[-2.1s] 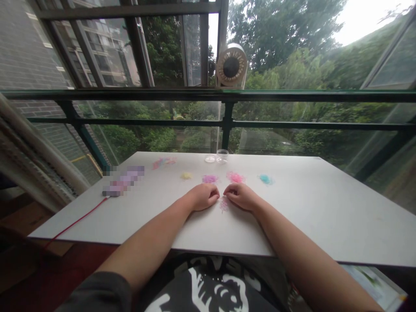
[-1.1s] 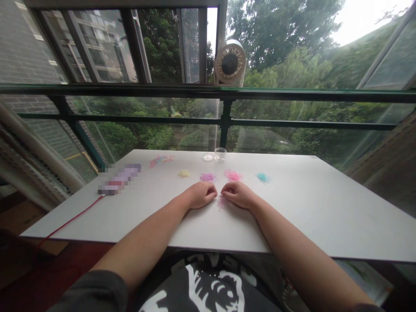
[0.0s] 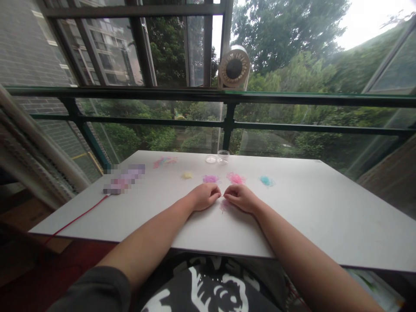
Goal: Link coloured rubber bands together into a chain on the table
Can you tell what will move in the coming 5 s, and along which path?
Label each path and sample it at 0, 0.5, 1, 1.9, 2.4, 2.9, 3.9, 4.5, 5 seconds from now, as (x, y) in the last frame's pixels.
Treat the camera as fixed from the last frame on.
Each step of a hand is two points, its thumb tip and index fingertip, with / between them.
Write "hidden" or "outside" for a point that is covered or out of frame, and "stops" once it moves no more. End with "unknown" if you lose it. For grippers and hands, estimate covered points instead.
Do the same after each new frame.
left hand: (220, 196)/(220, 196) (217, 189)/(220, 192) (219, 194)/(219, 195) (219, 195)/(220, 193) (217, 192)/(218, 191) (219, 194)/(219, 190) (207, 179)/(208, 179) (209, 180)/(209, 180) (211, 183)/(212, 182)

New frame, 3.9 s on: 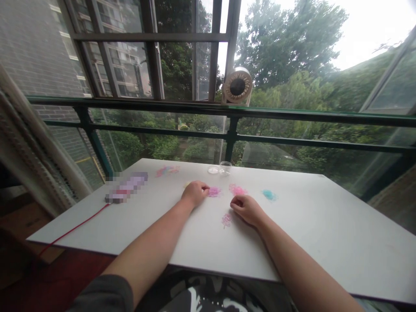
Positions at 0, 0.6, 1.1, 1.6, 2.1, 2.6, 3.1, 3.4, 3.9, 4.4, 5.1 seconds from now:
left hand: (209, 190)/(210, 190) (211, 192)/(212, 192) (214, 195)/(214, 194) (227, 215)/(228, 211) (226, 216)/(227, 211) (226, 208)/(227, 207) (224, 207)/(224, 207) (223, 209)/(224, 208) (223, 212)/(223, 209) (225, 206)/(225, 206) (222, 205)/(223, 205)
right hand: (233, 205)/(232, 208) (233, 216)/(230, 216) (234, 213)/(231, 215) (232, 212)/(231, 213) (231, 208)/(231, 210) (231, 209)/(230, 210) (232, 208)/(231, 208) (233, 208)/(231, 207) (234, 205)/(233, 204) (231, 207)/(229, 206) (229, 205)/(228, 206)

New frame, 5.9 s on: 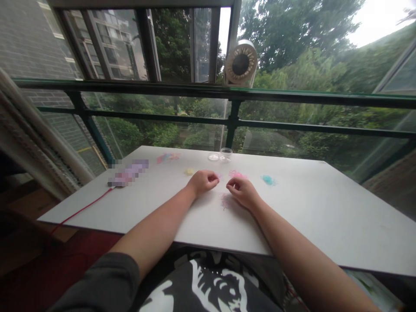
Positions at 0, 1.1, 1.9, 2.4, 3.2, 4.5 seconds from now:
left hand: (218, 184)/(218, 184) (221, 198)/(222, 194) (223, 195)/(223, 195) (222, 192)/(222, 194) (220, 191)/(221, 193) (218, 192)/(217, 194)

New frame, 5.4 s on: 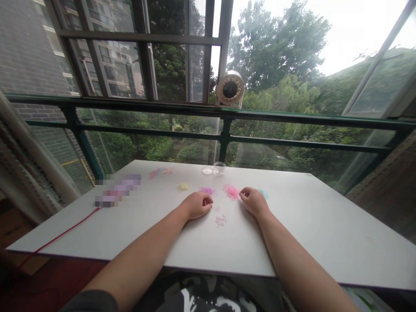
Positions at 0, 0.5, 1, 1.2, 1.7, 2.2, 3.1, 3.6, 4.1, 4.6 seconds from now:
left hand: (212, 206)/(212, 205) (214, 207)/(215, 208) (214, 209)/(216, 207) (215, 209)/(216, 209) (216, 208)/(215, 209) (216, 209)/(213, 211) (217, 209)/(217, 209) (203, 193)/(203, 192) stops
right hand: (242, 194)/(240, 196) (240, 192)/(239, 193) (243, 192)/(238, 192) (231, 202)/(225, 199) (226, 211)/(221, 212) stops

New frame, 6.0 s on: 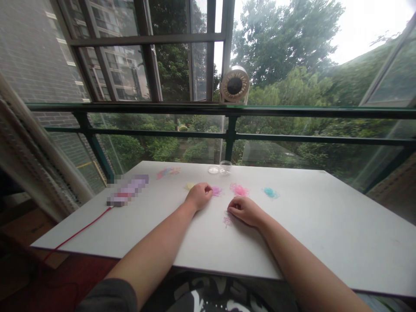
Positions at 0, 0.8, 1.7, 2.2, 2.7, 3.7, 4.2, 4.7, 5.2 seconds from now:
left hand: (212, 192)/(212, 192) (214, 194)/(214, 192) (222, 203)/(224, 200) (222, 202)/(223, 199) (222, 203)/(224, 200) (208, 198)/(209, 194) (205, 193)/(210, 190) (205, 194)/(212, 189) (206, 195)/(207, 192)
right hand: (231, 210)/(228, 212) (231, 209)/(228, 211) (232, 203)/(230, 205) (231, 205)/(229, 205) (230, 203)/(230, 205) (251, 190)/(247, 191) (234, 204)/(232, 206) (231, 210)/(229, 211) (234, 211)/(229, 211)

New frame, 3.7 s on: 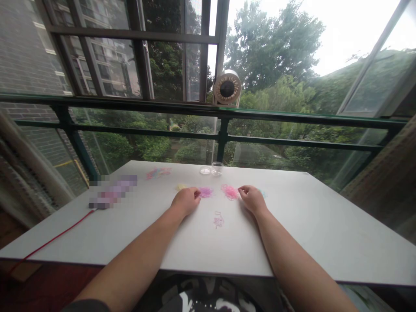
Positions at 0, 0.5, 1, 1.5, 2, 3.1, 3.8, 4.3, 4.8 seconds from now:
left hand: (199, 199)/(200, 195) (196, 194)/(201, 191) (196, 195)/(203, 190) (197, 196)/(198, 193) (199, 197)/(202, 195) (214, 210)/(217, 209) (214, 204)/(215, 203) stops
right hand: (241, 191)/(237, 192) (224, 205)/(223, 207) (221, 210)/(220, 211) (224, 211)/(219, 212) (223, 212)/(220, 212) (222, 211)/(219, 211) (220, 206)/(218, 207) stops

